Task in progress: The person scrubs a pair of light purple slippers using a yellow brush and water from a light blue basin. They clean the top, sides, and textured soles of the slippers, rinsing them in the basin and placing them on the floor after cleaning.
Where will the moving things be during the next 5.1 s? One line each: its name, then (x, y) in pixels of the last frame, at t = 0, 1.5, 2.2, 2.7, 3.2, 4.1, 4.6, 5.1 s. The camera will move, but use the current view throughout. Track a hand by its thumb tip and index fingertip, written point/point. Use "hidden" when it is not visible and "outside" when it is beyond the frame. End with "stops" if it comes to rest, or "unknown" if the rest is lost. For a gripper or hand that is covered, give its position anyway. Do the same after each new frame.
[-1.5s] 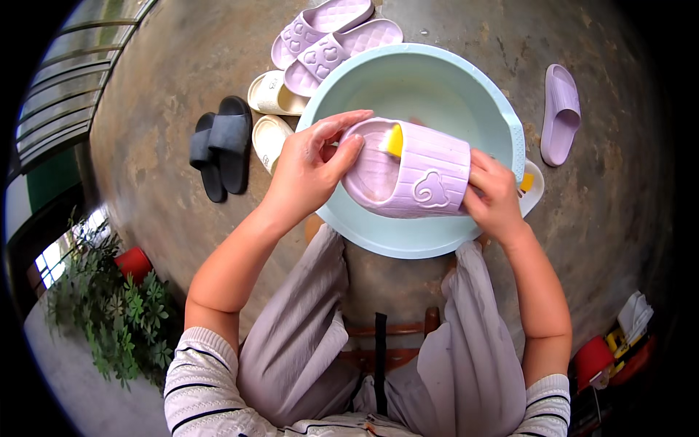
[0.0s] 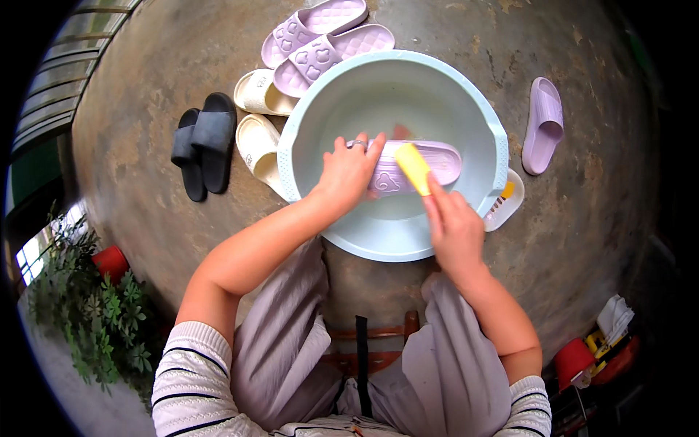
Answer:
light purple slipper with cloud emblem: (402, 167) (390, 147) (404, 161) (393, 156) (396, 154) (399, 180) (381, 182) (371, 189)
yellow scrub brush with red handle: (419, 177) (431, 153) (419, 149) (440, 132) (418, 131) (445, 133) (415, 144) (411, 144)
left hand: (365, 194)/(381, 137) (353, 148)/(348, 141) (382, 174)/(375, 135) (363, 181)/(369, 140) (376, 173)/(396, 133) (392, 206)/(382, 167) (379, 180)/(376, 132) (361, 171)/(371, 141)
right hand: (427, 201)/(431, 175) (434, 174)/(441, 150) (424, 168)/(429, 151) (445, 151)/(450, 126) (422, 168)/(419, 128) (453, 150)/(450, 134) (423, 164)/(422, 141) (421, 164)/(420, 142)

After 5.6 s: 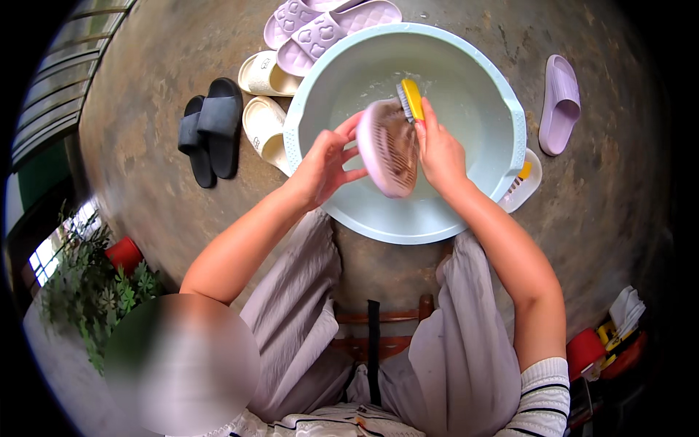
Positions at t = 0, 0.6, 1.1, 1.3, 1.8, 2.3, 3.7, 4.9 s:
light purple slipper with cloud emblem: (388, 147) (383, 136) (394, 127) (388, 129) (385, 129) (391, 127) (374, 126) (368, 117)
yellow scrub brush with red handle: (414, 107) (432, 106) (401, 171) (422, 131) (421, 133) (391, 138) (379, 169) (441, 101)
left hand: (351, 131)/(372, 113) (361, 168)/(362, 140) (367, 166)/(359, 129) (363, 159)/(357, 126) (358, 154)/(354, 127) (361, 154)/(359, 128) (342, 153)/(343, 122) (351, 179)/(333, 98)
right hand: (418, 124)/(423, 101) (440, 124)/(438, 94) (420, 187)/(405, 162) (437, 150)/(427, 130) (433, 149)/(423, 129) (414, 150)/(400, 128) (401, 191)/(384, 164) (443, 120)/(442, 101)

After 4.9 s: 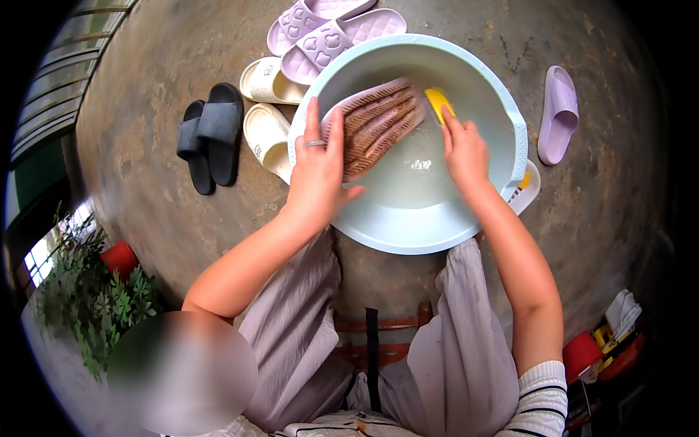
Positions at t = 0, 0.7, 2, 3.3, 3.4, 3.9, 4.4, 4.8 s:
light purple slipper with cloud emblem: (371, 127) (383, 125) (383, 124) (369, 126) (366, 127) (366, 124) (378, 114) (395, 116)
yellow scrub brush with red handle: (442, 110) (415, 132) (440, 124) (446, 118) (438, 119) (360, 164) (449, 123) (448, 125)
left hand: (353, 189)/(337, 107) (367, 176)/(353, 110) (369, 173)/(340, 93) (365, 176)/(341, 123) (364, 177)/(337, 121) (360, 172)/(341, 116) (369, 154)/(352, 105) (353, 139)/(356, 112)
right hand: (445, 129)/(443, 110) (418, 162)/(415, 137) (442, 142)/(443, 116) (449, 144)/(445, 118) (437, 142)/(434, 114) (370, 190)/(356, 161) (443, 148)/(439, 121) (444, 154)/(450, 116)

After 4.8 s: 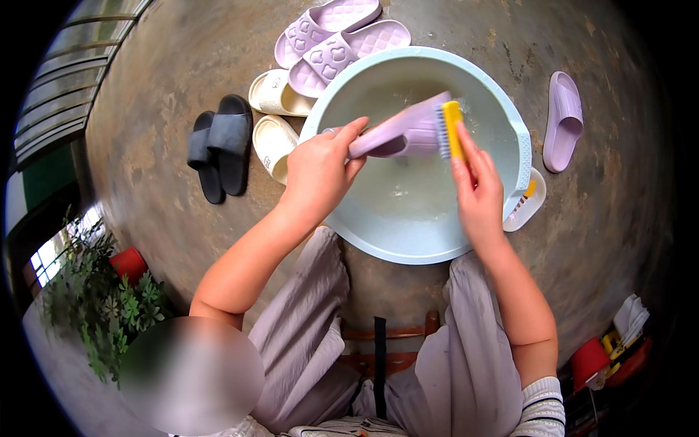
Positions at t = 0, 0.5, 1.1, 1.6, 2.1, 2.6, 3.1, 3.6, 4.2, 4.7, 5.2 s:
light purple slipper with cloud emblem: (402, 129) (405, 138) (410, 146) (411, 147) (401, 143) (412, 124) (411, 175) (415, 165) (417, 166) (432, 171) (432, 180)
yellow scrub brush with red handle: (453, 138) (410, 136) (462, 123) (450, 123) (469, 172) (459, 161) (443, 187) (450, 166) (444, 182) (456, 172) (470, 176)
left hand: (361, 152)/(364, 126) (359, 158)/(373, 132) (378, 118)/(370, 107) (374, 127)/(382, 105) (366, 118)/(369, 97) (386, 176)/(393, 80) (371, 200)/(427, 149) (381, 197)/(408, 136) (386, 198)/(401, 147) (401, 202)/(408, 143) (392, 212)/(405, 155)
right hand: (450, 166)/(456, 128) (422, 164)/(414, 131) (442, 170)/(466, 117) (444, 159)/(450, 121) (477, 189)/(482, 169) (467, 166)/(458, 145) (445, 189)/(436, 173) (453, 169)/(460, 170) (454, 184)/(461, 187) (459, 174)/(468, 171) (495, 182)/(500, 183)

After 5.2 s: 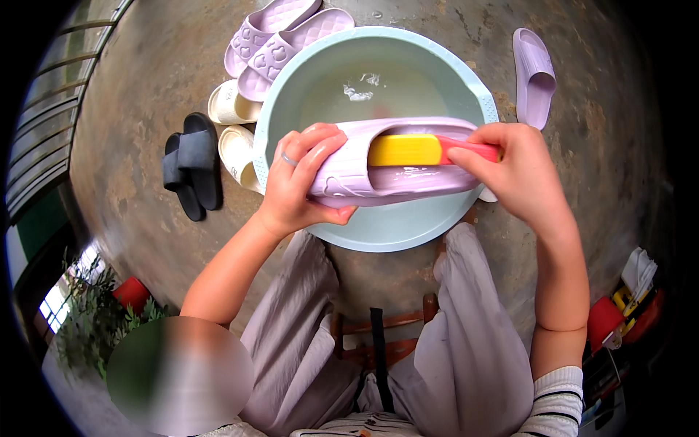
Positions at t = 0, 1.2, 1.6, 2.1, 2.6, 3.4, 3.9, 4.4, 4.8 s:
light purple slipper with cloud emblem: (388, 162) (390, 155) (348, 120) (348, 130) (364, 139) (342, 170) (363, 166) (350, 177) (359, 175)
yellow scrub brush with red handle: (428, 151) (499, 85) (452, 131) (403, 131) (421, 142) (413, 120) (417, 134) (408, 114) (428, 149)
left hand: (354, 201)/(350, 141) (350, 193)/(332, 126) (370, 164)/(323, 113) (324, 148)/(313, 111) (345, 137)/(335, 119) (327, 174)/(340, 130) (322, 169)/(353, 121) (328, 164)/(355, 109) (342, 172)/(364, 116)
right hand: (456, 152)/(464, 152) (467, 152)/(498, 148) (422, 179)/(433, 170) (418, 151)/(411, 124) (426, 158)/(423, 121) (419, 130)/(410, 108) (412, 149)/(419, 139) (422, 127)/(450, 115) (440, 158)/(462, 144)

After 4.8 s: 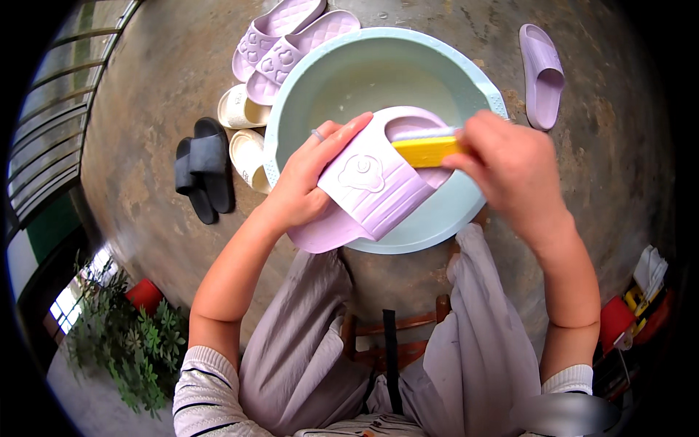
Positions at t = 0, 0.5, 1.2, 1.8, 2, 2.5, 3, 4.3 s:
light purple slipper with cloud emblem: (369, 177) (376, 186) (372, 158) (382, 142) (397, 152) (426, 137) (386, 152) (391, 131)
yellow scrub brush with red handle: (437, 150) (426, 153) (445, 148) (489, 112) (491, 115) (506, 103) (400, 133) (375, 144)
left hand: (352, 174)/(372, 118) (357, 184)/(391, 131) (349, 162)/(356, 102) (348, 154)/(296, 115) (366, 152)/(308, 130) (388, 181)/(379, 102) (372, 143)/(379, 110) (365, 143)/(376, 112)
right hand: (450, 159)/(471, 144) (430, 168)/(451, 150) (450, 153)/(478, 142) (455, 146)/(465, 107) (431, 166)/(438, 110) (461, 137)/(466, 107) (420, 160)/(411, 106) (404, 160)/(396, 100)

